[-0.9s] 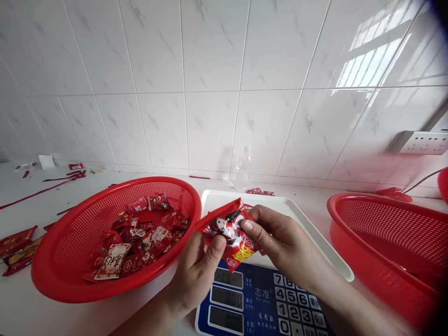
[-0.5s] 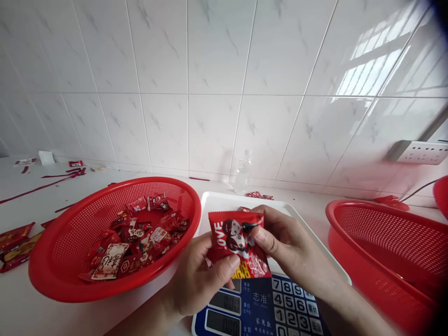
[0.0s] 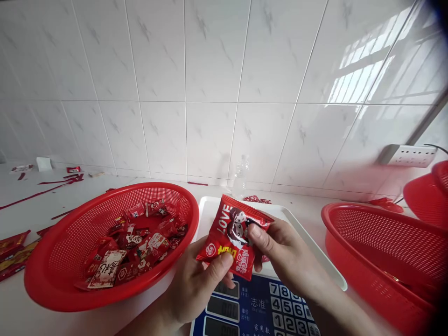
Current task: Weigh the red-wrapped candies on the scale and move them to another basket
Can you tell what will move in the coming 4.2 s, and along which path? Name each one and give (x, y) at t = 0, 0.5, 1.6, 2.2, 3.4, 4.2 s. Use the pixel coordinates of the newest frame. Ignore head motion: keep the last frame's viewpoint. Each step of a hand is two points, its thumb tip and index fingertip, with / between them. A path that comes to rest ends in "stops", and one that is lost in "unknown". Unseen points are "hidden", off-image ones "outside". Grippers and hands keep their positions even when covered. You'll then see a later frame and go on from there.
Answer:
red LOVE snack packets: (234, 237) (233, 234) (196, 207) (198, 209) (201, 209) (201, 212)
handful of small red-wrapped candies: hidden hidden (237, 233) (244, 229) (251, 225) (251, 225)
left hand: (232, 252)/(240, 260) (231, 252)/(238, 264) (201, 222)/(201, 221) (202, 222)/(203, 227) (203, 223)/(204, 236) (204, 225)/(206, 237)
right hand: (243, 229)/(243, 244) (227, 250)/(237, 266) (244, 259)/(238, 227) (250, 250)/(232, 240) (284, 208)/(281, 205) (279, 223)/(276, 208)

